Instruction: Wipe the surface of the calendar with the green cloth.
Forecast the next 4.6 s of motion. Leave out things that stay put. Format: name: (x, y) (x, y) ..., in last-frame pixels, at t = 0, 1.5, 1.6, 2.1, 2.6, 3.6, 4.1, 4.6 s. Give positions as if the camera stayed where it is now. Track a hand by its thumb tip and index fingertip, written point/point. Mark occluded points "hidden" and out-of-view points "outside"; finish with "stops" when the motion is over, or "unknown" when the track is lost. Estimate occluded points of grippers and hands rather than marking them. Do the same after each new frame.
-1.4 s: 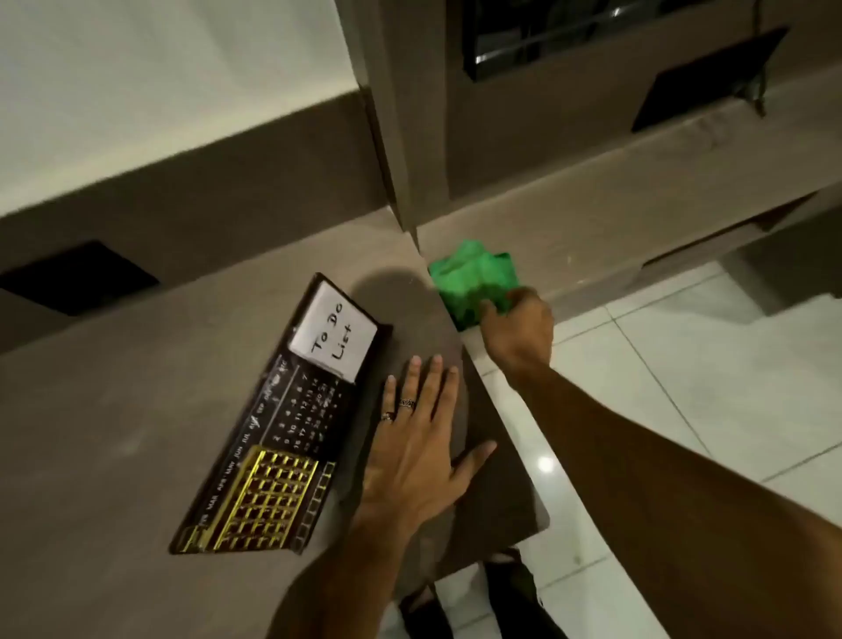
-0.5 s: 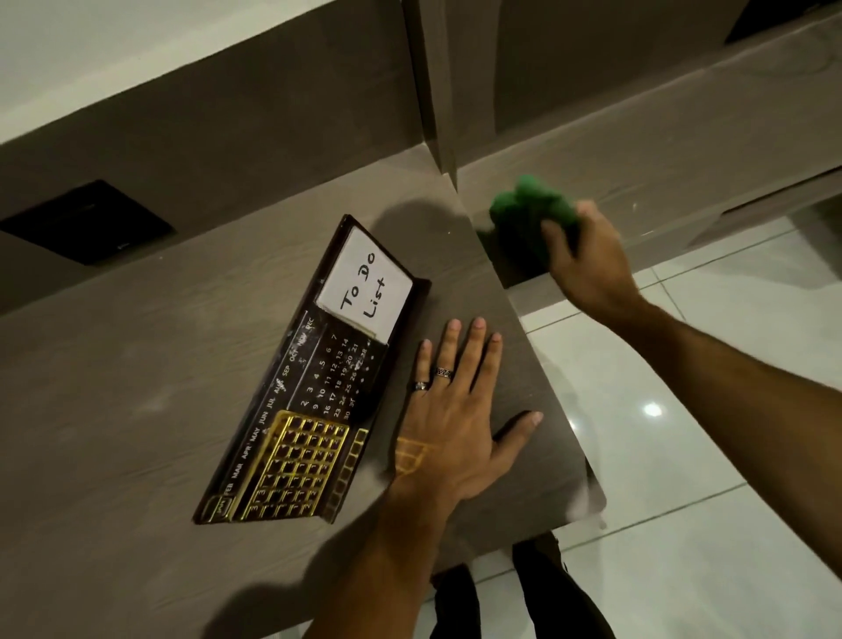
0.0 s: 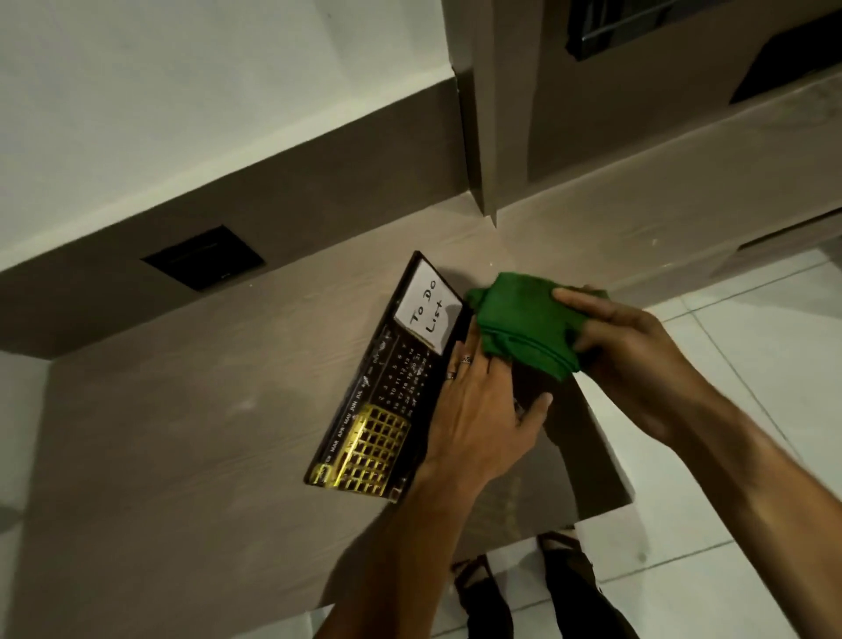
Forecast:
green cloth: (530, 320) (415, 414) (392, 435) (381, 377) (431, 275) (387, 405) (364, 406) (398, 374)
black and gold desk calendar: (392, 378) (400, 366) (402, 363) (404, 368) (403, 378) (403, 355) (399, 350) (402, 359)
left hand: (547, 394)/(501, 335) (364, 462)/(332, 364) (364, 466)/(334, 365) (363, 463)/(341, 361) (358, 461)/(329, 361) (371, 447)/(333, 355) (375, 425)/(351, 375) (360, 442)/(337, 354)
right hand: (571, 343)/(551, 296) (441, 436)/(418, 383) (418, 461)/(389, 413) (412, 393)/(383, 358) (466, 292)/(441, 264) (426, 440)/(380, 408) (400, 450)/(356, 419) (434, 406)/(393, 372)

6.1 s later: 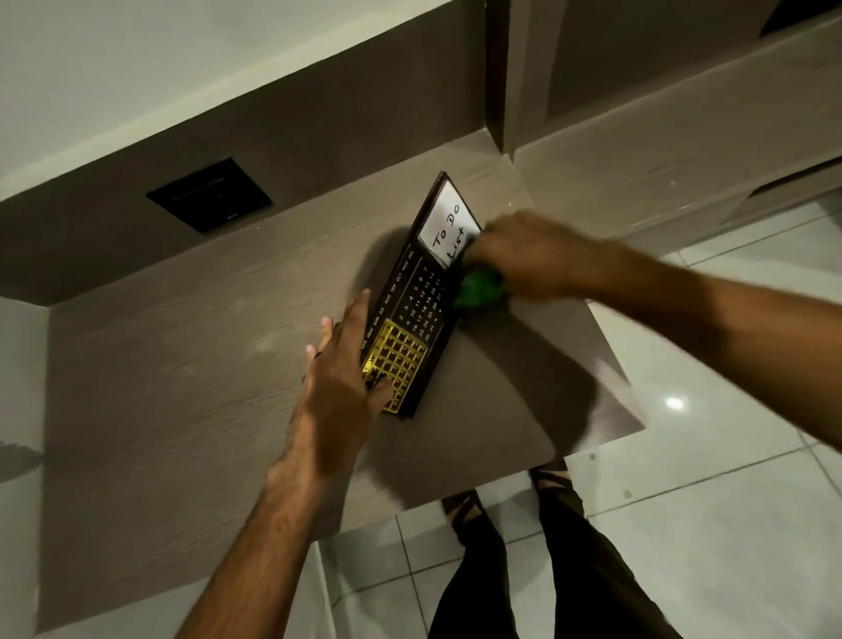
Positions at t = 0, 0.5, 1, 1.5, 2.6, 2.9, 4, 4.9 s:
green cloth: (479, 287) (430, 388) (493, 251) (431, 382) (481, 282) (448, 344) (414, 336) (431, 218)
right hand: (469, 292)/(464, 269) (440, 413)/(425, 397) (504, 264)/(481, 234) (454, 387)/(432, 371) (482, 283)/(469, 255) (449, 326)/(427, 320) (451, 362)/(402, 336) (472, 242)/(436, 209)

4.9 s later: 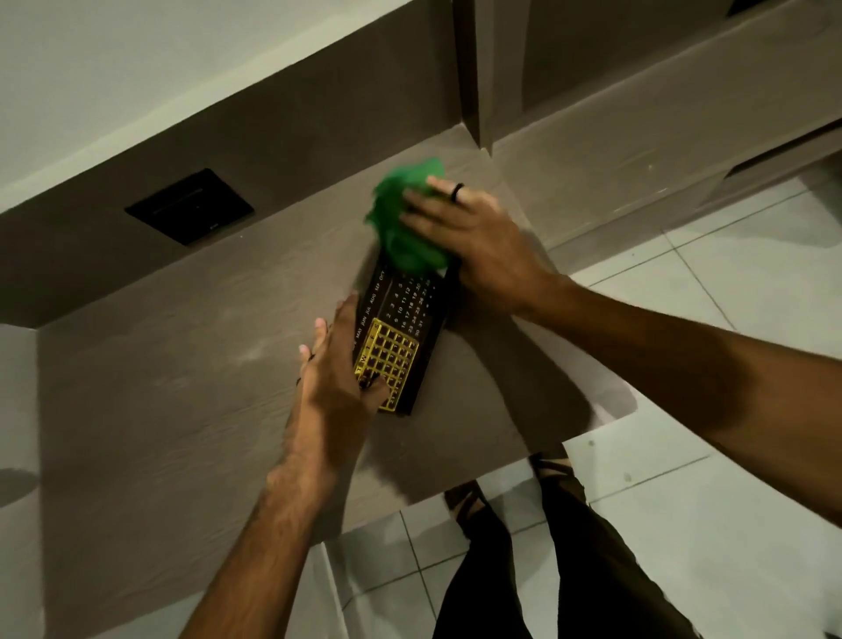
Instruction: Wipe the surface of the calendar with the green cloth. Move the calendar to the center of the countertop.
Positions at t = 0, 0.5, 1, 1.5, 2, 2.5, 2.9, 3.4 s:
green cloth: (409, 217) (422, 368) (399, 471) (592, 207) (536, 185) (545, 180) stops
black and gold desk calendar: (405, 300) (406, 293) (407, 291) (400, 297) (400, 297) (400, 297) (372, 306) (283, 285)
left hand: (381, 377)/(344, 291) (384, 379)/(352, 296) (388, 376)/(344, 291) (573, 314)/(518, 245) (570, 334)/(517, 273) (557, 331)/(506, 274) (398, 395)/(336, 303) (266, 347)/(221, 267)
right hand: (452, 239)/(413, 208) (451, 397)/(421, 378) (447, 486)/(397, 470) (609, 215)/(586, 177) (567, 224)/(535, 199) (496, 245)/(469, 175) (449, 290)/(436, 224) (391, 292)/(390, 262)

